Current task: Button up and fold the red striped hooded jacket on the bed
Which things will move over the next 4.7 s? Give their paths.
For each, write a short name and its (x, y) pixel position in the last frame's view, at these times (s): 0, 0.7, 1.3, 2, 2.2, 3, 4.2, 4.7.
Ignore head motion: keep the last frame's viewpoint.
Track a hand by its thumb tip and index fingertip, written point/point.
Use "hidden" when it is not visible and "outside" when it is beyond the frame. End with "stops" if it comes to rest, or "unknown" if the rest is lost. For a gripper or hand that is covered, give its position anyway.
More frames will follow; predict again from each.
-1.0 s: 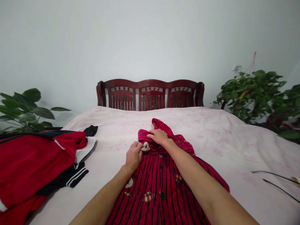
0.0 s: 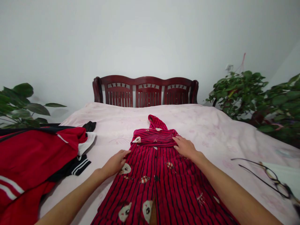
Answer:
red striped hooded jacket: (158, 170) (165, 185) (162, 185) (165, 184) (165, 183) (163, 191) (162, 172) (160, 158)
left hand: (124, 160)/(132, 152) (109, 208)/(116, 188) outside outside outside/(140, 222) outside (121, 170)/(125, 169) (118, 174)/(124, 159)
right hand: (175, 146)/(173, 139) (224, 202)/(213, 180) outside/(213, 220) outside/(166, 218) outside/(166, 222) outside (213, 179)/(202, 173) (210, 187)/(203, 169)

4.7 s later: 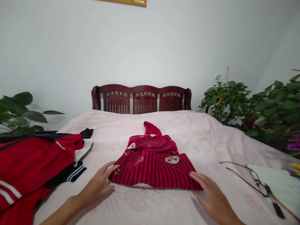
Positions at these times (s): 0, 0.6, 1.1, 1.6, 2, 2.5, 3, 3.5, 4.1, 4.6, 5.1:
red striped hooded jacket: (152, 161) (149, 190) (152, 168) (151, 159) (151, 160) (146, 143) (147, 178) (150, 177) (149, 180) stops
left hand: (113, 177)/(119, 163) (82, 215)/(97, 209) (94, 164)/(94, 154) (124, 144)/(122, 147) (134, 150)/(134, 144) (127, 144)/(128, 137) (123, 190)/(122, 185) (146, 152)/(145, 152) (133, 162)/(133, 153) (137, 159)/(144, 149) (142, 152)/(145, 144)
right hand: (197, 187)/(191, 170) outside/(195, 212) (212, 178)/(209, 161) (178, 150)/(179, 148) (167, 153)/(165, 148) (172, 146)/(171, 140) (188, 193)/(175, 181) (152, 149)/(156, 149) (164, 160)/(161, 152) (165, 153)/(160, 145) (166, 154)/(160, 153)

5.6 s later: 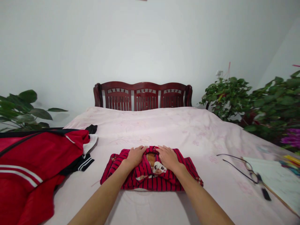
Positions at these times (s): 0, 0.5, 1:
left hand: (143, 151)/(149, 145) (156, 174)/(153, 159) (152, 176)/(154, 166)
right hand: (160, 153)/(155, 148) (155, 157)/(153, 151) (176, 181)/(176, 170)

